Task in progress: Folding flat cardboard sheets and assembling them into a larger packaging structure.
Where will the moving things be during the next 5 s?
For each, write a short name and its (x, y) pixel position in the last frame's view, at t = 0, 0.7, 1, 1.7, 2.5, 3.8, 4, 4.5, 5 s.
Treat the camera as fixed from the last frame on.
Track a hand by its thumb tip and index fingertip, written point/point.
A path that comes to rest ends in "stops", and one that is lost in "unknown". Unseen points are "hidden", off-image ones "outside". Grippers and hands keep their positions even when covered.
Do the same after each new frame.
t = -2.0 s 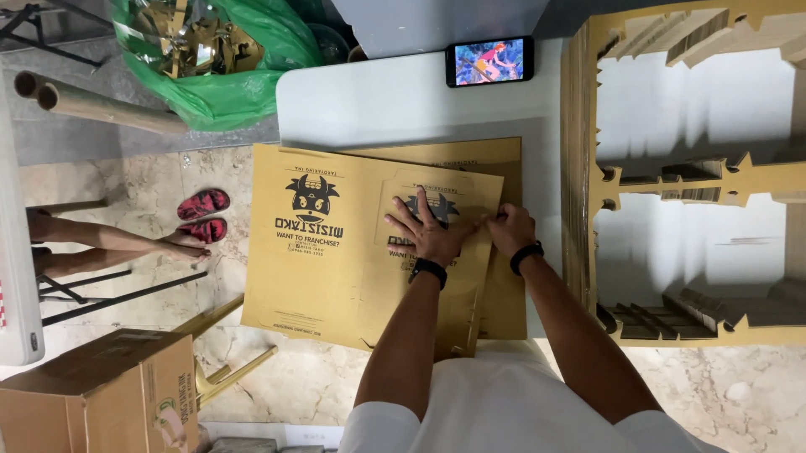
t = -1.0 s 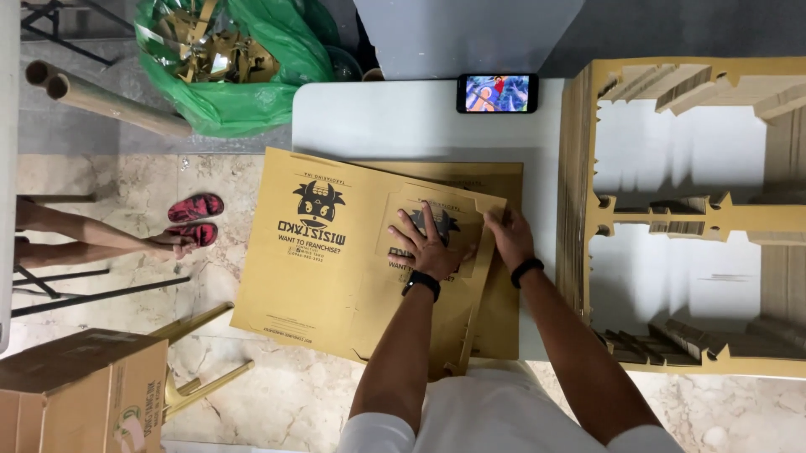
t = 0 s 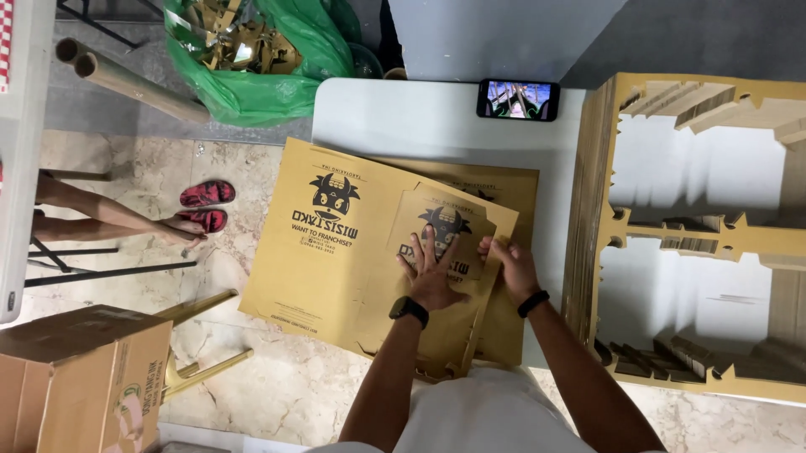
bunch of printed die-cut cardboard sheets: (377, 258) (369, 258) (369, 255) (379, 255) (366, 260) (366, 249) (363, 250) (345, 266) (363, 257)
left hand: (465, 297)/(455, 233) (469, 304)/(456, 238) (470, 308)/(456, 239) (465, 314)/(457, 238) (431, 276)/(434, 248) (375, 247)/(371, 246) (349, 237)/(345, 246) (322, 242)/(316, 253) (359, 261)/(355, 241)
right hand: (493, 237)/(486, 236) (490, 245)/(485, 268) (484, 249)/(482, 270) (505, 235)/(491, 255) (474, 252)/(466, 256) (383, 266)/(392, 286) (383, 256)/(393, 285) (383, 255)/(396, 288) (379, 262)/(387, 287)

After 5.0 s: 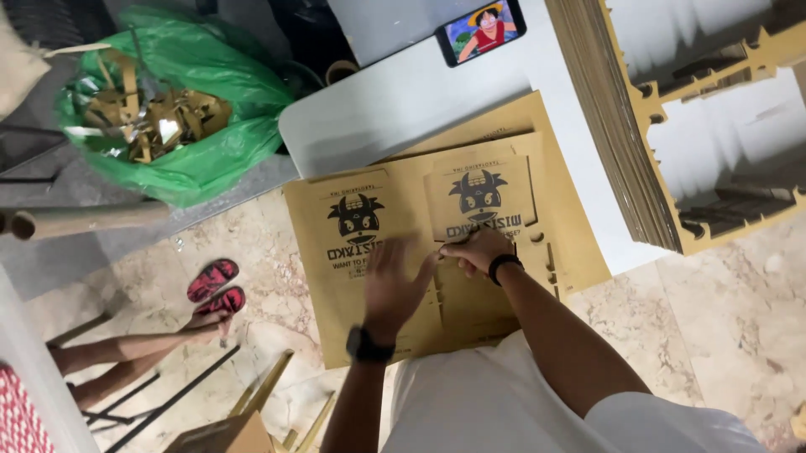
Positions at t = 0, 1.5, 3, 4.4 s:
bunch of printed die-cut cardboard sheets: (422, 252) (430, 253) (431, 262) (438, 260)
left hand: (435, 257)/(421, 240) (471, 332)/(462, 339) (431, 340)/(415, 335) (465, 344)/(481, 345)
right hand: (441, 247)/(460, 267) (451, 349)/(482, 341) (469, 330)/(490, 342) (485, 345)/(506, 349)

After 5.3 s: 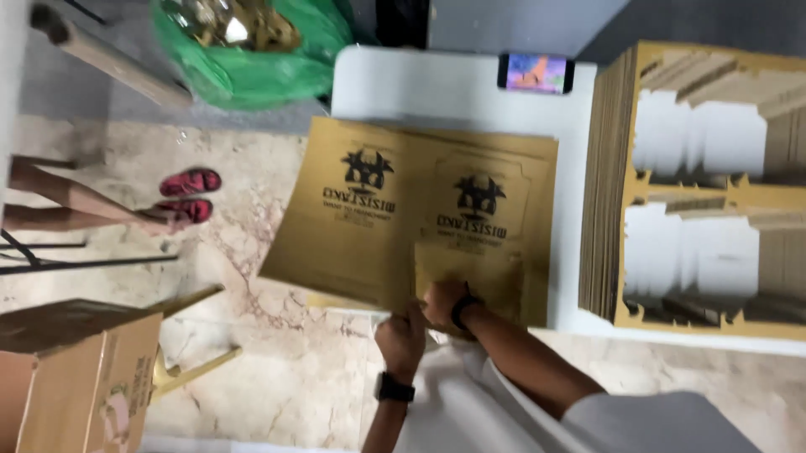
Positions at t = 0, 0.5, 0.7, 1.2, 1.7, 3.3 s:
bunch of printed die-cut cardboard sheets: (409, 224) (419, 230) (417, 231) (423, 235) (426, 231) (447, 235)
left hand: (408, 301)/(411, 328) (402, 308)/(413, 345) (424, 325)/(417, 344) (495, 360)/(497, 334) (493, 342)/(477, 335) (472, 269)/(471, 258)
right hand: (418, 304)/(436, 309) (482, 299)/(490, 301) (515, 321)/(530, 325) (511, 336)/(521, 333) (528, 322)/(523, 323) (523, 316)/(527, 313)

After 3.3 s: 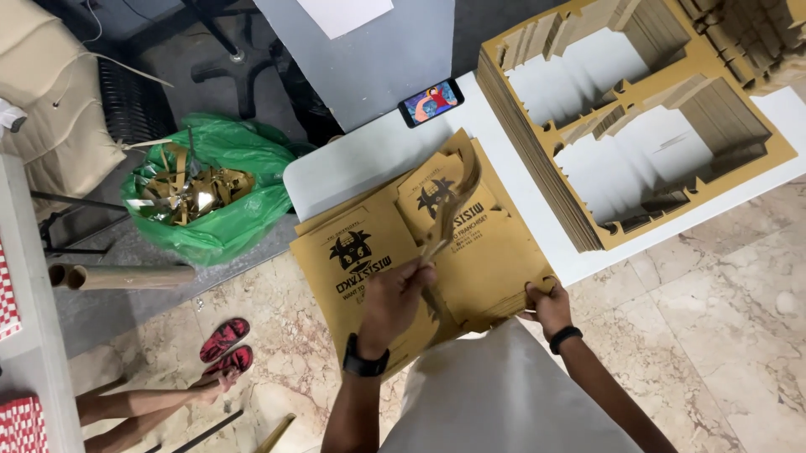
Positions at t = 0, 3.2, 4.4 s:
left hand: (437, 272)/(434, 264) (527, 310)/(516, 287) (380, 232)/(336, 225)
right hand: (530, 286)/(532, 282) (633, 155)/(628, 154) (403, 216)/(410, 214)

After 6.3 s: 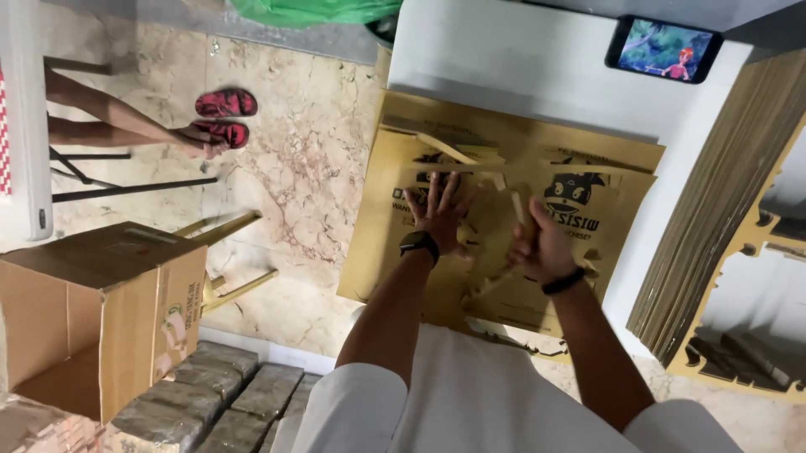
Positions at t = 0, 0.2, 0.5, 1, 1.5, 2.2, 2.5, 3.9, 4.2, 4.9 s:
bunch of printed die-cut cardboard sheets: (491, 233) (494, 235) (485, 229) (481, 240) (482, 253) (483, 248) (486, 249) (496, 248) stops
left hand: (471, 259)/(475, 191) (470, 258)/(474, 192) (443, 209)/(445, 189) (381, 177)/(368, 157) (385, 171)/(372, 173) (389, 144)/(373, 152) (397, 137)/(377, 155) (401, 150)/(400, 146) (397, 148)/(397, 144) (405, 149)/(405, 140)
right hand: (525, 197)/(510, 230) (515, 200)/(493, 222) (498, 185)/(518, 181) (477, 193)/(512, 178) (380, 189)/(388, 206) (395, 169)/(395, 193) (395, 161)/(392, 189) (418, 157)/(407, 172) (420, 154)/(406, 174) (410, 144)/(407, 167)

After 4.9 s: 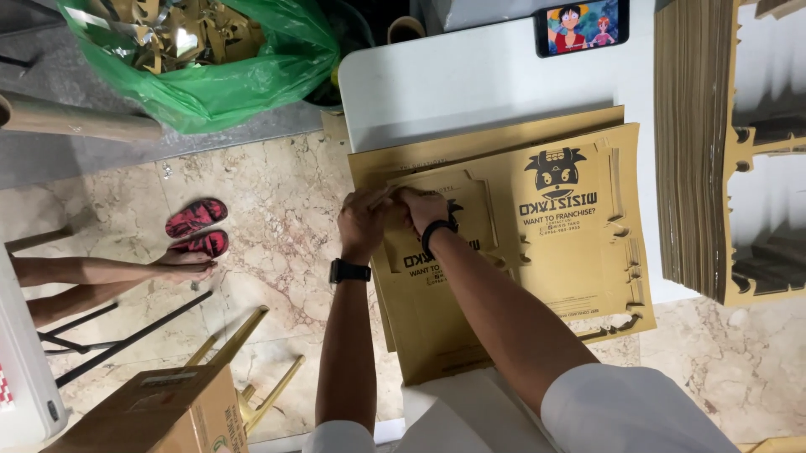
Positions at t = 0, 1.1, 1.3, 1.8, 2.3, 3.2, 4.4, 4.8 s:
bunch of printed die-cut cardboard sheets: (514, 254) (513, 259) (515, 252) (509, 255) (505, 262) (498, 243) (513, 262) (517, 260)
left hand: (392, 200)/(388, 191) (386, 212)/(378, 202) (403, 222)/(394, 215) (404, 231)/(388, 214) (384, 244)/(391, 238) (388, 247)/(393, 271) (399, 352)/(374, 339) (412, 327)/(397, 330)
right hand: (395, 193)/(401, 215) (405, 226)/(408, 236) (410, 209)/(414, 213) (408, 248)/(420, 251) (399, 284)/(428, 298) (402, 274)/(422, 287) (428, 293)/(439, 305) (426, 333)/(437, 341)

